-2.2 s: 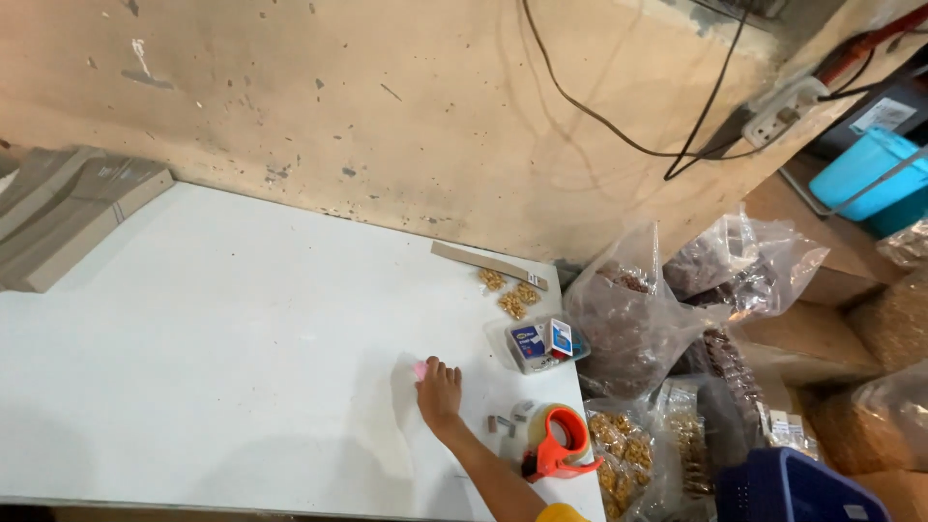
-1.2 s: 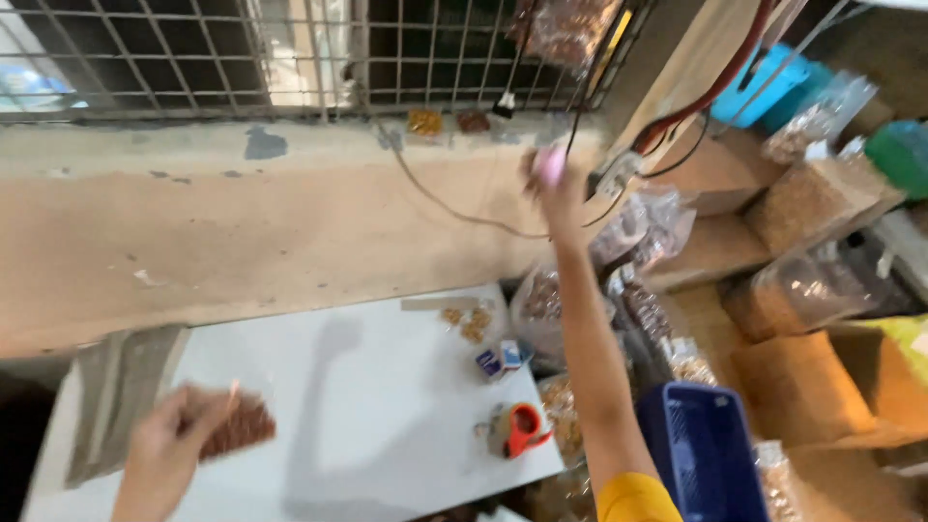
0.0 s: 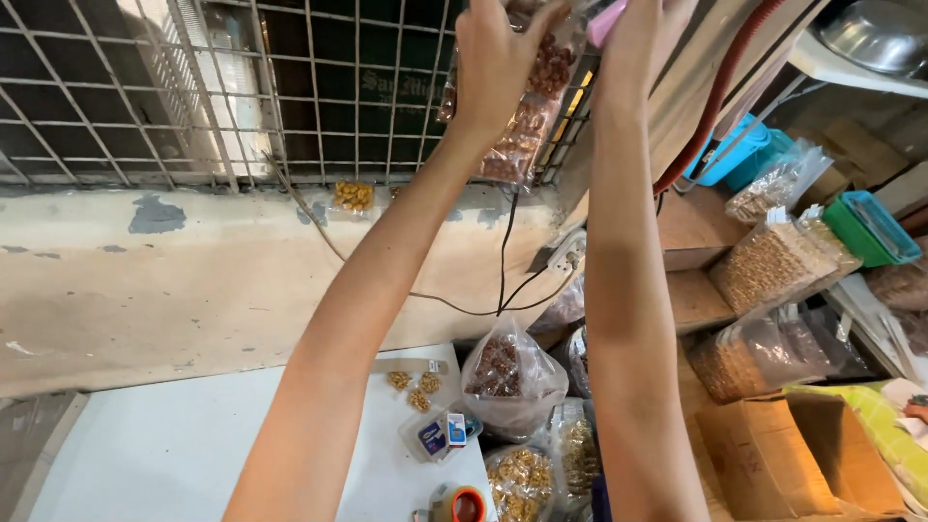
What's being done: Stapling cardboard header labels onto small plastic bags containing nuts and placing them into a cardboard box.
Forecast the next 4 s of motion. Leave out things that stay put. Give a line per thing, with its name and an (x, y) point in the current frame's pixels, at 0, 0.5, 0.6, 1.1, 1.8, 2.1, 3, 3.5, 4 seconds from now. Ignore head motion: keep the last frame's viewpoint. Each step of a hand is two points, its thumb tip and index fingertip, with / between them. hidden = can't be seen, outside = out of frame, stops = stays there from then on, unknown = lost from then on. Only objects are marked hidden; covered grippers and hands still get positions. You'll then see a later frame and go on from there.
pink stapler: (605, 23) hidden hidden hidden outside (409, 505) (404, 383) (355, 451) (407, 461)
small bag of golden nuts: (397, 380) (397, 380) (397, 380) (397, 380) (397, 380) (397, 380) (397, 380) (352, 426) (348, 460)
small bag of golden nuts: (418, 400) (418, 400) (418, 400) (418, 400) (418, 400) (418, 400) (418, 400) (376, 449) (383, 498)
small bag of golden nuts: (429, 383) (429, 383) (429, 383) (429, 383) (429, 383) (429, 383) (429, 383) (387, 427) (392, 459)
plastic pack of reddish-brown nuts: (529, 116) (551, 128) (546, 138) hidden hidden hidden hidden hidden hidden
left hand: (570, 9)/outside (554, 22)/outside (565, 33)/outside (257, 458)/(243, 436) outside outside unknown
right hand: outside outside outside (605, 347)/(597, 328) outside (393, 515)/(403, 500) (393, 398)/(405, 376) (359, 452)/(362, 419) (393, 458)/(396, 458)

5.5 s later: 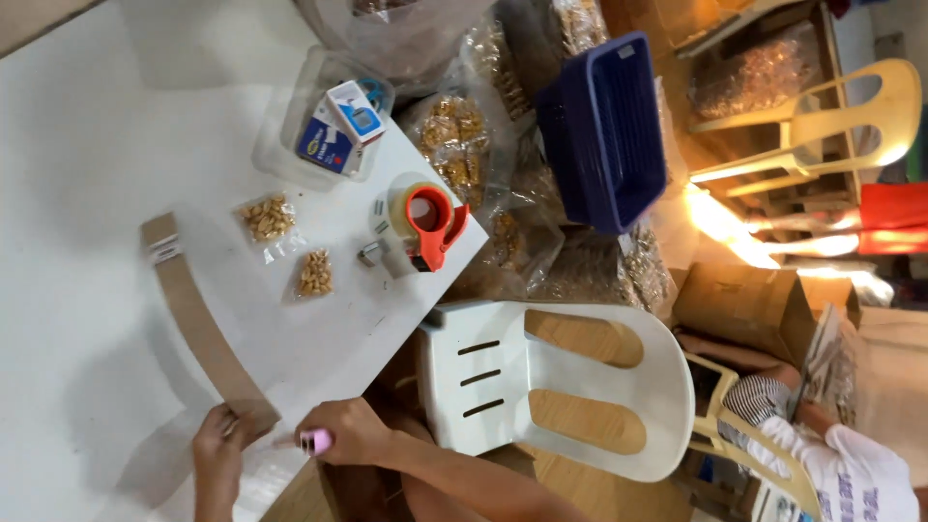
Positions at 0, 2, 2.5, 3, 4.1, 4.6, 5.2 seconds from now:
pink stapler: (313, 439) (340, 257) (316, 346) (355, 333) (337, 336) (316, 368) (345, 346)
labelled cardboard strip: (200, 328) hidden hidden (211, 379) (213, 376) (244, 357) (151, 340)
small bag of golden nuts: (252, 423) (286, 397) (281, 407) (275, 418) (274, 401) (288, 370) (261, 383)
small bag of golden nuts: (313, 271) (334, 297) (295, 365) (332, 354) (316, 350) (321, 339) (321, 339)
left hand: (253, 415)/(247, 407) (267, 407)/(280, 393) unknown
right hand: (309, 441)/(301, 439) (329, 288)/(338, 272) (306, 374)/(305, 343) (345, 344)/(347, 340) (336, 350)/(337, 320) (306, 376)/(304, 362) (347, 350)/(339, 341)

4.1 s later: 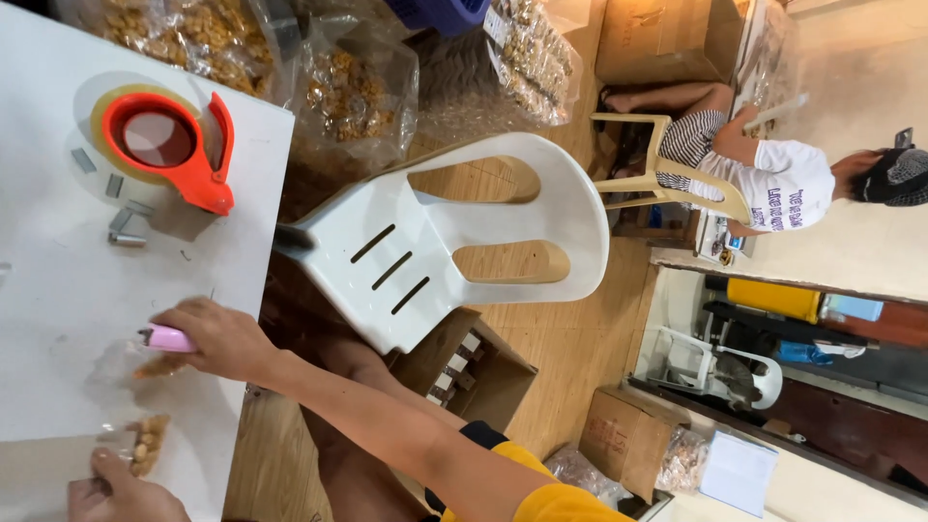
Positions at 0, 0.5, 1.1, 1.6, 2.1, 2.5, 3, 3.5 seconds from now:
pink stapler: (168, 339) (133, 418) (196, 338) (156, 308) (80, 401) outside outside outside
labelled cardboard strip: (44, 461) (25, 455) outside outside outside outside outside outside
small bag of golden nuts: (144, 442) (91, 446) (111, 439) (78, 462) hidden hidden hidden hidden
small bag of golden nuts: (154, 367) (156, 349) (156, 349) (134, 364) (67, 469) (112, 459) (92, 472) hidden
small bag of golden nuts: outside outside outside outside outside outside outside (98, 443)
left hand: (94, 455)/(122, 471) (61, 448)/(95, 449) (78, 447)/(82, 448) (49, 453)/(60, 457) (54, 446)/(86, 460) (97, 436)/(117, 434) (57, 461)/(85, 475) (41, 461)/(72, 458)
right hand: (180, 355)/(154, 323) (109, 450)/(122, 410) (198, 343)/(188, 333) (149, 344)/(162, 308) (70, 449)/(83, 417) outside outside (26, 457)/outside

